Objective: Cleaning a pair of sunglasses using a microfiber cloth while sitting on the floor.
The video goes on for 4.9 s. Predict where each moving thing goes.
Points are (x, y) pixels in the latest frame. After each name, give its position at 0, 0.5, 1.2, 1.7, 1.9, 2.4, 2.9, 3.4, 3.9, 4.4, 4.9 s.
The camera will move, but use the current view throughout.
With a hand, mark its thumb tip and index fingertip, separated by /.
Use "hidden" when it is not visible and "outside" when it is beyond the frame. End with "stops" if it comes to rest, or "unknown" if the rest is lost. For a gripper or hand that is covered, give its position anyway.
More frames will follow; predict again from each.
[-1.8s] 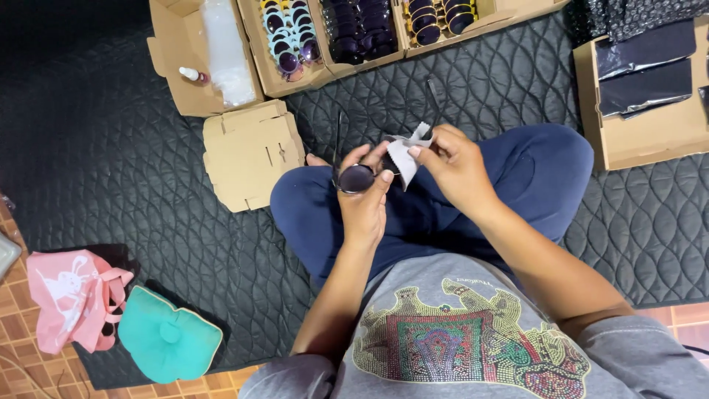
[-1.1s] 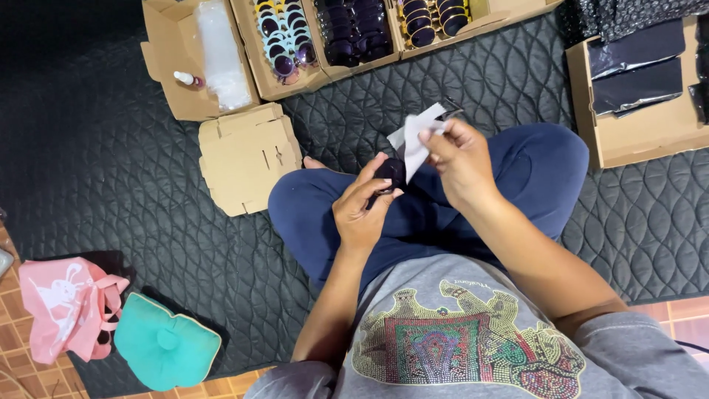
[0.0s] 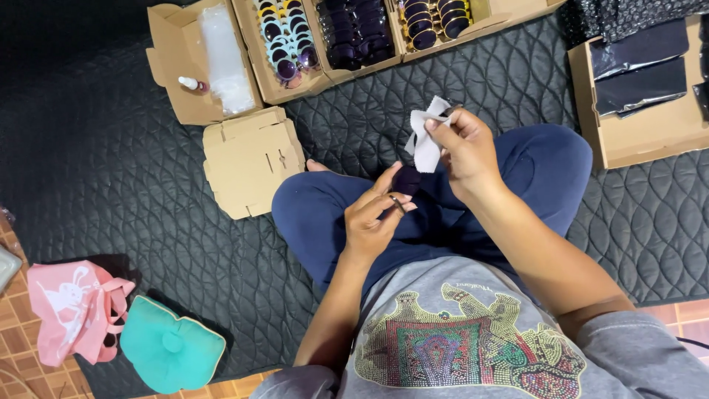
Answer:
light grey microfiber cloth: (427, 134) (427, 133) (424, 137) (427, 134) (418, 149) (425, 136) (424, 136) (421, 143) (419, 147) (424, 142) (424, 142)
right hand: (425, 123)/(431, 127) (426, 124)/(433, 125) (422, 126)/(426, 128) (426, 124)/(430, 128) (409, 139)/(415, 140) (425, 124)/(429, 128) (423, 124)/(425, 128) (408, 135)/(413, 134) (411, 137)/(413, 140) (410, 132)/(416, 133) (415, 132)/(414, 133)

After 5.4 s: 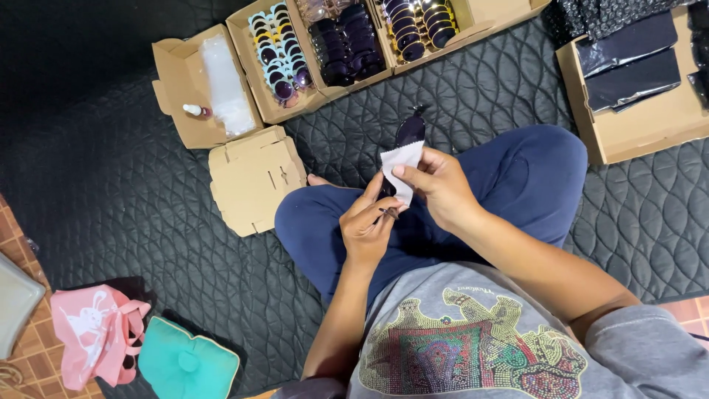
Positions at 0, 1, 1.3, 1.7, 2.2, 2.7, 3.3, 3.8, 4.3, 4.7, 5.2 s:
dark round sunglasses: (400, 158) (400, 155) (400, 156) (402, 158) (404, 164) (406, 164) (408, 164) (409, 165) (408, 169) (400, 178) (380, 170)
light grey microfiber cloth: (401, 168) (398, 172) (406, 165) (408, 165) (416, 152) (420, 148) (418, 158) (420, 154) (423, 144) (429, 142) (412, 157)
left hand: (403, 203)/(400, 202) (401, 198)/(400, 198) (404, 198)/(402, 199) (404, 202)/(403, 201) (406, 205)/(406, 202) (405, 205)/(406, 204) (405, 205)/(407, 206) (404, 204)/(406, 206) (401, 207)/(397, 201) (375, 195)/(375, 184) (372, 180)/(360, 158)
right hand: (387, 165)/(393, 164) (387, 175)/(390, 171) (395, 159)/(395, 159) (398, 158)/(397, 157) (410, 147)/(407, 145) (415, 144)/(411, 139) (413, 149)/(408, 145) (418, 145)/(413, 142) (426, 135)/(419, 131) (431, 137)/(420, 138) (410, 157)/(406, 151)

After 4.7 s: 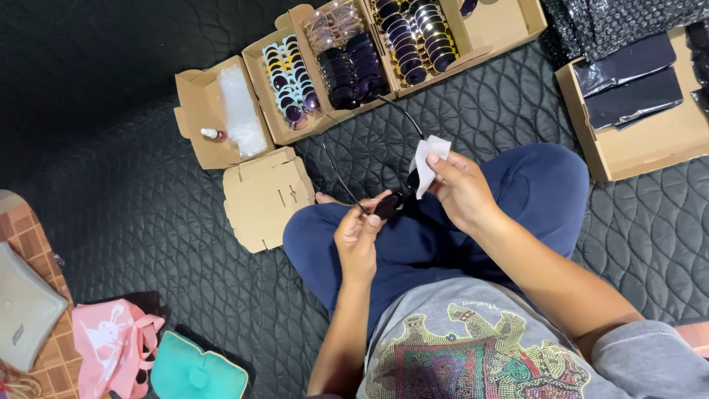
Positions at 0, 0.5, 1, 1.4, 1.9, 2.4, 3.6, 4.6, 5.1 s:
dark round sunglasses: (400, 195) (381, 188) (376, 194) (386, 199) (382, 193) (382, 188) (367, 190) (376, 190) (378, 198)
light grey microfiber cloth: (429, 161) (412, 175) (415, 175) (437, 156) (433, 162) (408, 184) (418, 174) (418, 180) (435, 161)
left hand: (376, 212)/(376, 201) (374, 197)/(363, 176) (382, 193)/(381, 179) (387, 198)/(392, 186) (374, 194)/(388, 189) (377, 188)/(390, 183) (368, 196)/(372, 181) (370, 196)/(381, 184) (369, 201)/(382, 192)
right hand: (430, 156)/(420, 157) (410, 175)/(406, 169) (407, 170)/(400, 168) (442, 147)/(432, 146) (433, 153)/(425, 151) (399, 191)/(406, 178) (414, 171)/(411, 163) (409, 183)/(409, 175) (428, 157)/(424, 152)

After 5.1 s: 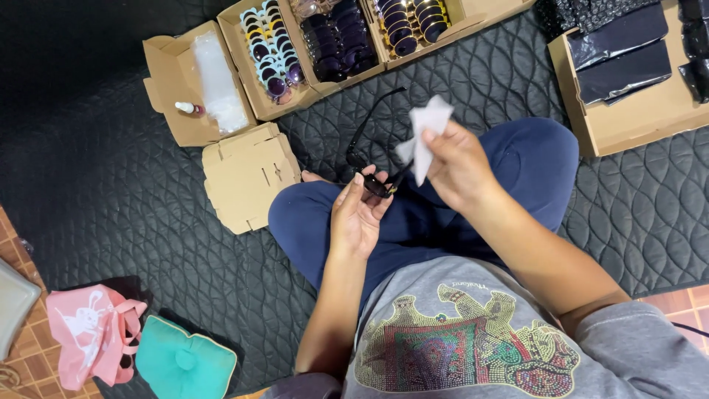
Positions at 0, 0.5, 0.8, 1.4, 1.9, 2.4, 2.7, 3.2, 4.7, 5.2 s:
dark round sunglasses: (367, 175) (353, 171) (351, 179) (356, 174) (360, 173) (353, 181) (357, 174) (353, 178) (353, 167) (351, 185)
light grey microfiber cloth: (427, 134) (418, 140) (433, 127) (421, 139) (403, 156) (432, 126) (414, 149) (430, 131) (391, 173) (430, 135)
left hand: (358, 178)/(371, 168) (354, 178)/(358, 162) (362, 188)/(358, 169) (357, 181)/(361, 164) (355, 176)/(365, 162) (358, 188)/(361, 170) (356, 180)/(363, 165) (357, 185)/(359, 168) (360, 175)/(359, 158) (351, 191)/(356, 176)
right hand: (420, 130)/(416, 124) (419, 133)/(411, 129) (436, 118)/(425, 121) (423, 132)/(412, 130) (396, 165)/(401, 150) (435, 115)/(425, 115) (408, 149)/(409, 136) (433, 122)/(423, 119) (379, 185)/(383, 169) (430, 129)/(421, 125)

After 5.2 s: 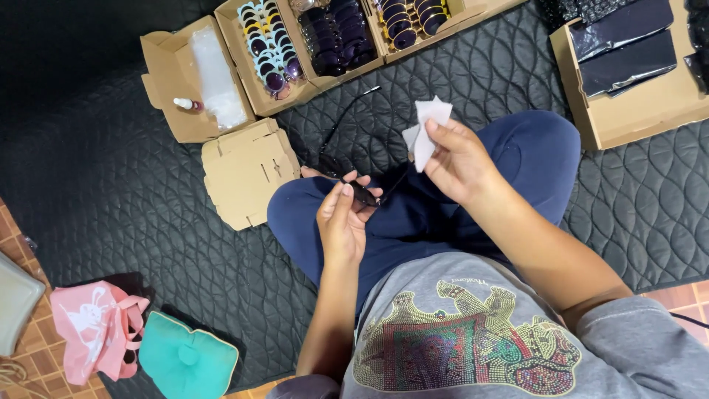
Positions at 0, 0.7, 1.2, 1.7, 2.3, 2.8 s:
dark round sunglasses: (348, 181) (352, 175) (352, 166) (343, 180) (350, 165) (356, 172)
light grey microfiber cloth: (427, 130) (415, 136) (393, 160) (428, 123) (397, 158) (417, 138)
left hand: (348, 187)/(353, 172) (350, 179)/(355, 164) (365, 173)/(359, 154) (351, 189)/(350, 170) (354, 172)/(358, 156) (355, 177)/(359, 162)
right hand: (426, 124)/(418, 119) (413, 132)/(405, 126) (380, 174)/(382, 158) (430, 118)/(419, 116) (384, 164)/(385, 152) (412, 138)/(407, 127)

